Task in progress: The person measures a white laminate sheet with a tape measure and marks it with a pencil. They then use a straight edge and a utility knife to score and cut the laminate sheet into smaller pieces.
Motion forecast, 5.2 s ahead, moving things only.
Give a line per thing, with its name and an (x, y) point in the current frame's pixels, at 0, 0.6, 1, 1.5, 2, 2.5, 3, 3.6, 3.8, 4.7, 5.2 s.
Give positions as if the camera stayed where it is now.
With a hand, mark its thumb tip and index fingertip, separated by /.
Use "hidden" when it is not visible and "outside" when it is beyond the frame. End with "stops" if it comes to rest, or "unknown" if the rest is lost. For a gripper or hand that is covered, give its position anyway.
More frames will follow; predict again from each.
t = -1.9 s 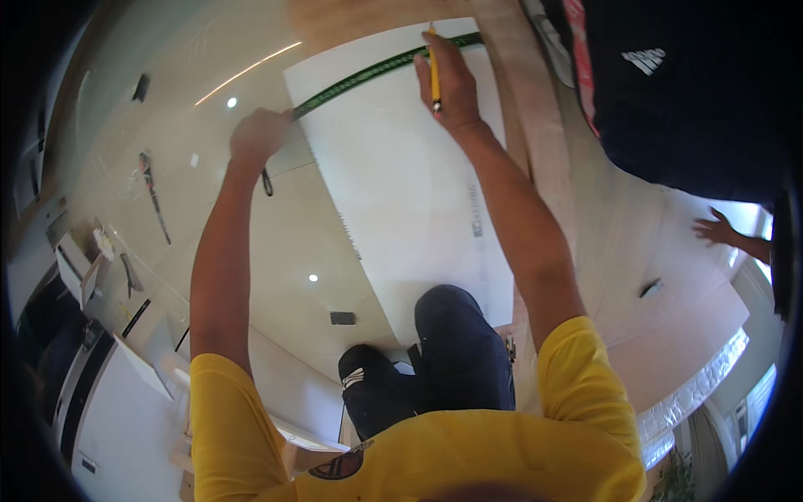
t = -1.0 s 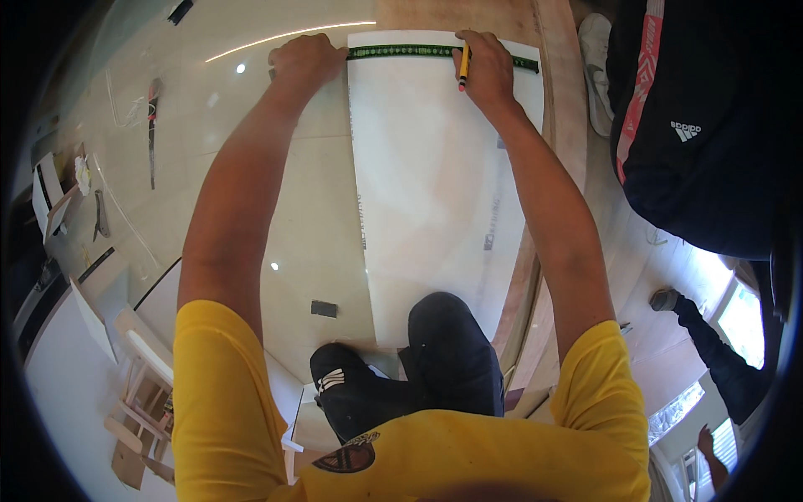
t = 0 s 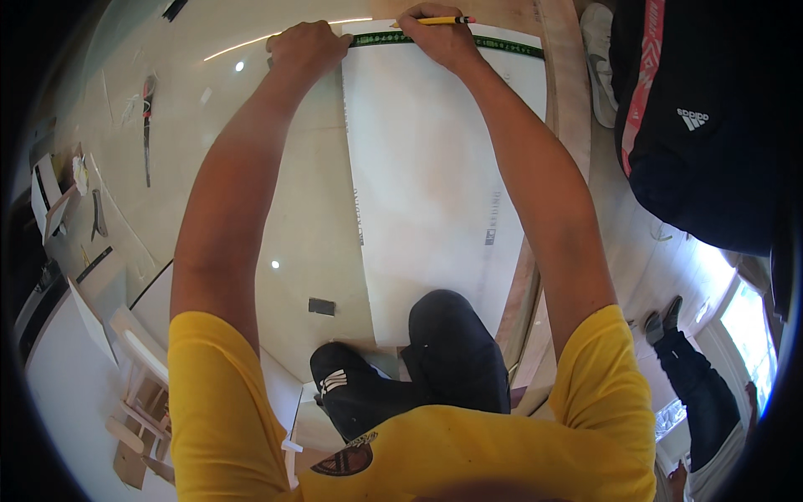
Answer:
black tape measure with green blade: (307, 45) (307, 50) (307, 50) (306, 50) (307, 50) (305, 79) (254, 252) (252, 275) stops
yellow pencil: (437, 20) (427, 22) (426, 19) (421, 18) (421, 18) (466, 196) (440, 217) (389, 293) (336, 417) (466, 410) (447, 437)
left hand: (344, 40)/(320, 48) (342, 42)/(323, 49) (341, 42)/(322, 48) (343, 43)/(323, 50) (343, 42)/(323, 49) (332, 65)/(297, 46) (269, 249)/(244, 233) (313, 359)/(303, 344) (325, 385)/(316, 372) (325, 418)/(316, 407) (347, 412)/(344, 405)
right hand: (407, 24)/(407, 19) (403, 28)/(406, 29) (402, 27)/(406, 30) (401, 27)/(405, 29) (403, 28)/(406, 31) (467, 171)/(482, 158) (449, 198)/(468, 180) (437, 194)/(463, 178) (380, 318)/(389, 307) (475, 373)/(485, 366) (481, 356)/(491, 348)

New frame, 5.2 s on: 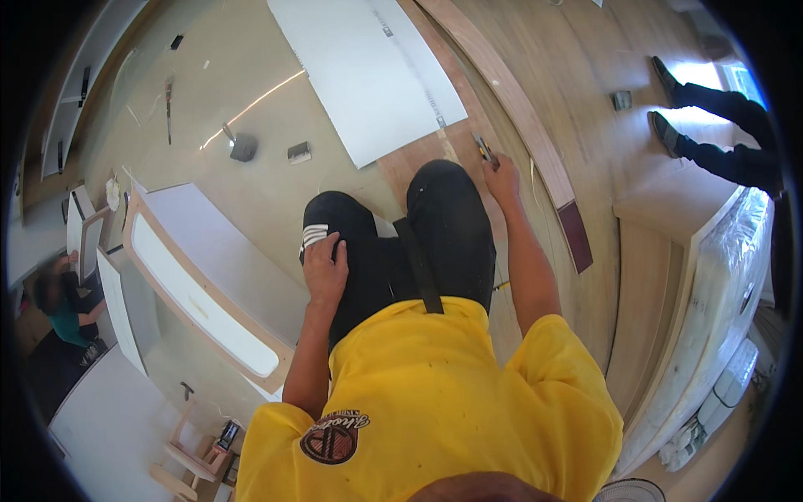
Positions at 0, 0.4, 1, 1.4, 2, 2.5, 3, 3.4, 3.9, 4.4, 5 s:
wide brown plywood board: (427, 151) (427, 151) (427, 151) (427, 151) (399, 187) (413, 207) (407, 206) (404, 209) (407, 213) (410, 218) (442, 247)
left hand: (341, 244)/(335, 235) (340, 189)/(335, 185) (296, 248)/(297, 246) (392, 238)/(391, 231) (390, 241)/(373, 244) (399, 264)/(374, 262) (395, 264)/(372, 264) (398, 265)/(378, 260) (393, 263)/(377, 269) (395, 257)/(389, 248) (401, 286)/(396, 283)
right hand: (485, 164)/(493, 157) (503, 211)/(520, 206) (499, 223)/(517, 213) (500, 201)/(529, 190) (468, 228)/(486, 218) (485, 247)/(500, 232) (477, 244)/(490, 232) (474, 244)/(483, 232) (485, 233)/(490, 224) (482, 218)/(489, 208) (494, 213)/(508, 195)

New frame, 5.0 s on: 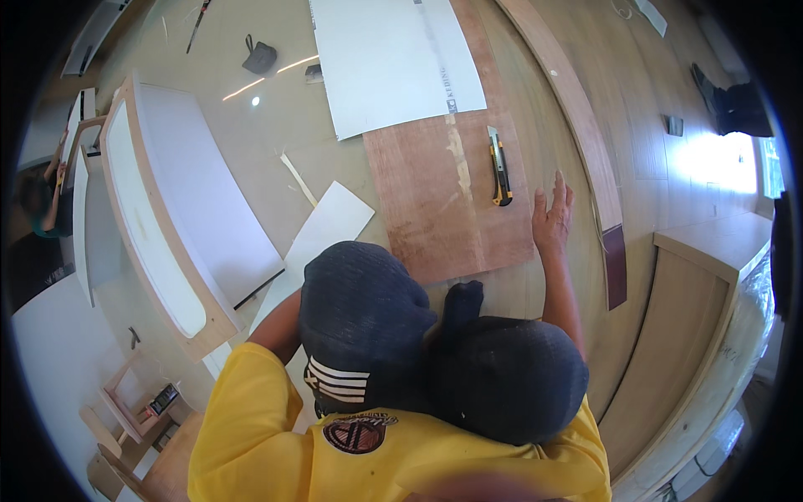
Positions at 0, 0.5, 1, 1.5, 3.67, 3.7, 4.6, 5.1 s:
white laminate sheet: (395, 50) (392, 29) (312, 32) (312, 250) (410, 87) (407, 84) (400, 76) (402, 72)
yellow and black utility knife: (498, 167) (535, 174) (583, 216) stops
long wooden straight edge with dark red tip: (565, 88) (565, 88) (565, 88) (565, 88) (579, 129) (581, 132) (485, 91) (475, 120)
left hand: (398, 260)/(392, 258) (348, 120)/(339, 123) (194, 105)/(192, 83) (231, 424)/(234, 420) (372, 167)/(358, 127) (371, 165)/(358, 125) (379, 128)/(358, 105) (422, 86)/(413, 64)
right hand: (534, 194)/(553, 177) (531, 201)/(542, 186) (513, 167)/(528, 140) (469, 187)/(461, 119) (592, 225)/(615, 204) (595, 245)/(619, 223) (490, 240)/(531, 213) (483, 274)/(524, 240)

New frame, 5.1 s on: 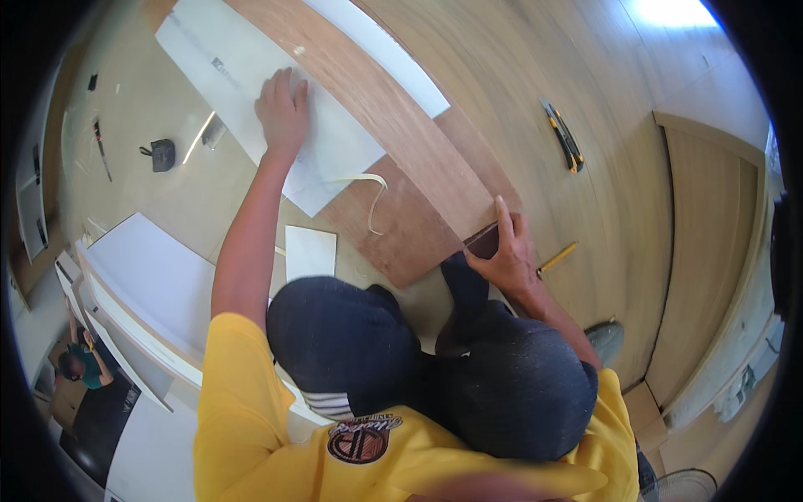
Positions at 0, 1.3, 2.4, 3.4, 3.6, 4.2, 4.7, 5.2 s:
long wooden straight edge with dark red tip: (370, 103) (312, 64) (313, 44) (358, 65) stops
left hand: (310, 85)/(289, 69) (330, 95)/(294, 75) (317, 76)/(281, 61) (305, 70)/(273, 57) stops
right hand: (472, 249)/(502, 197) (430, 225)/(460, 184) (436, 225)/(466, 189) (427, 227)/(457, 185) stops

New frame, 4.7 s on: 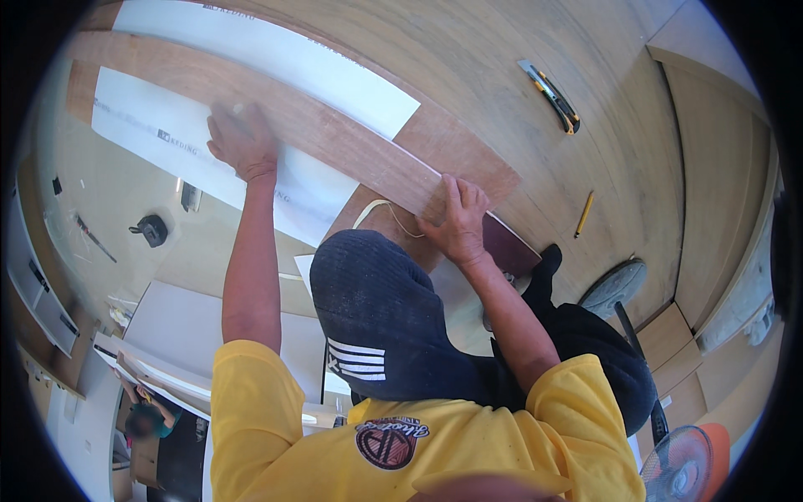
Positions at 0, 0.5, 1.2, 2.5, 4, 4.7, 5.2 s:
yellow and black utility knife: (551, 98) (551, 98) (551, 98) (548, 91) outside stops
long wooden straight edge with dark red tip: (299, 119) (298, 117) (298, 118) (281, 112) (198, 79) stops
left hand: (257, 104)/(215, 104) (258, 105)/(216, 105) (257, 106)/(218, 106) (267, 114)/(233, 104) (141, 31)/(114, 67) (141, 32)/(122, 61) (139, 36)/(124, 59)
right hand: (427, 221)/(447, 176) (426, 220)/(448, 176) (425, 220)/(446, 177) (534, 126)/(563, 96) outside stops

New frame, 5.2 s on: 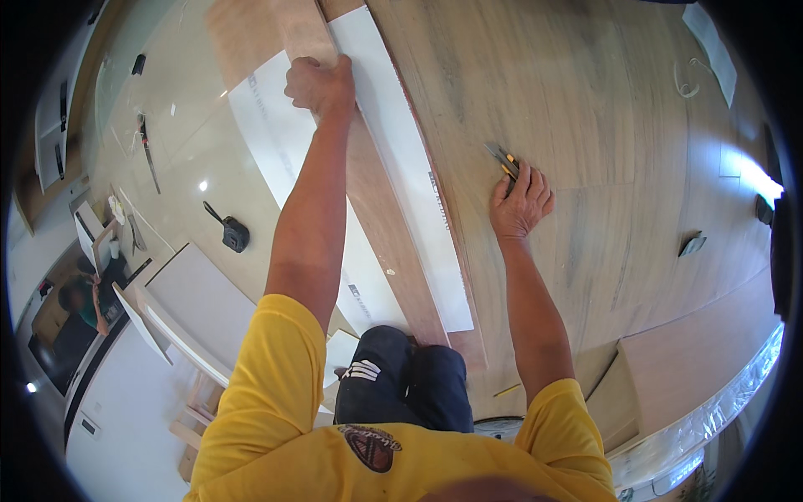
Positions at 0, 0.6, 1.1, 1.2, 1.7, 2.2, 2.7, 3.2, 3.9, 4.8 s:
yellow and black utility knife: (506, 163) (507, 165) (506, 164) (507, 163) (507, 164) (507, 162) (508, 162) (510, 162) (350, 37) (356, 72)
long wooden straight edge with dark red tip: (371, 188) (371, 191) (370, 188) (370, 187) (368, 188) (369, 207) (374, 222) (378, 202) (377, 198) (381, 207)
left hand: (345, 63)/(313, 67) (343, 64)/(325, 68) (345, 64)/(325, 71) (342, 63)/(323, 71) (345, 63)/(318, 70) (346, 57)/(307, 67) (331, 58)/(300, 61) (344, 100)/(325, 83) (354, 107)/(337, 90) (354, 104)/(343, 84)
right hand: (510, 178)/(525, 161) (509, 177)/(526, 161) (509, 179)/(526, 161) (509, 179)/(525, 162) (509, 180)/(525, 163) (507, 175)/(520, 160) (508, 176)/(526, 157) (507, 172)/(526, 158) (351, 49)/(369, 52) (362, 101)/(374, 88)

